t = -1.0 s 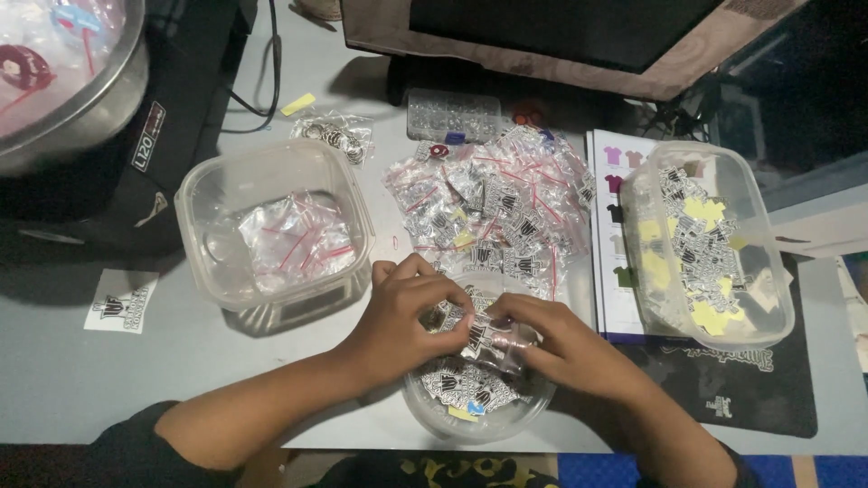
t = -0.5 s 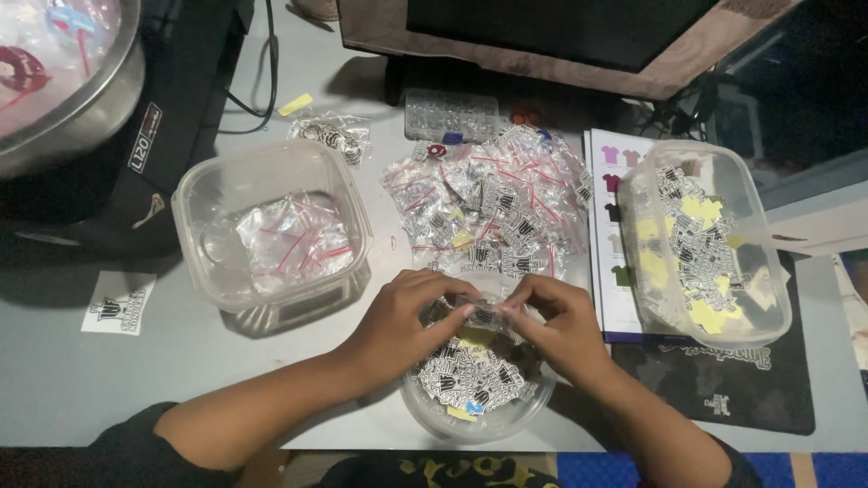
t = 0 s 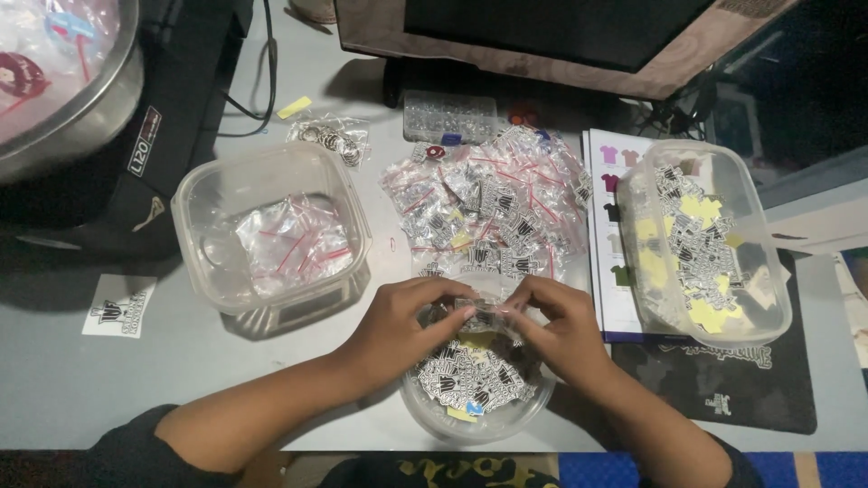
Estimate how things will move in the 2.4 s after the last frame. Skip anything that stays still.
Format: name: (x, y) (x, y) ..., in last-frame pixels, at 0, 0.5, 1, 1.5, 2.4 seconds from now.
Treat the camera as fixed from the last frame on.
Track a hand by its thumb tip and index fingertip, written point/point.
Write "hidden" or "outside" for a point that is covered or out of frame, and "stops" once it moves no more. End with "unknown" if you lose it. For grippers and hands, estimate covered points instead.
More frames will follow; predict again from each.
left hand: (468, 314)/(475, 295) (469, 329)/(473, 291) (469, 338)/(479, 300) (474, 326)/(474, 315) (459, 302)/(460, 283)
right hand: (497, 314)/(507, 311) (497, 315)/(497, 313) (507, 314)/(510, 321) (500, 323)/(510, 323) (546, 304)/(489, 284)

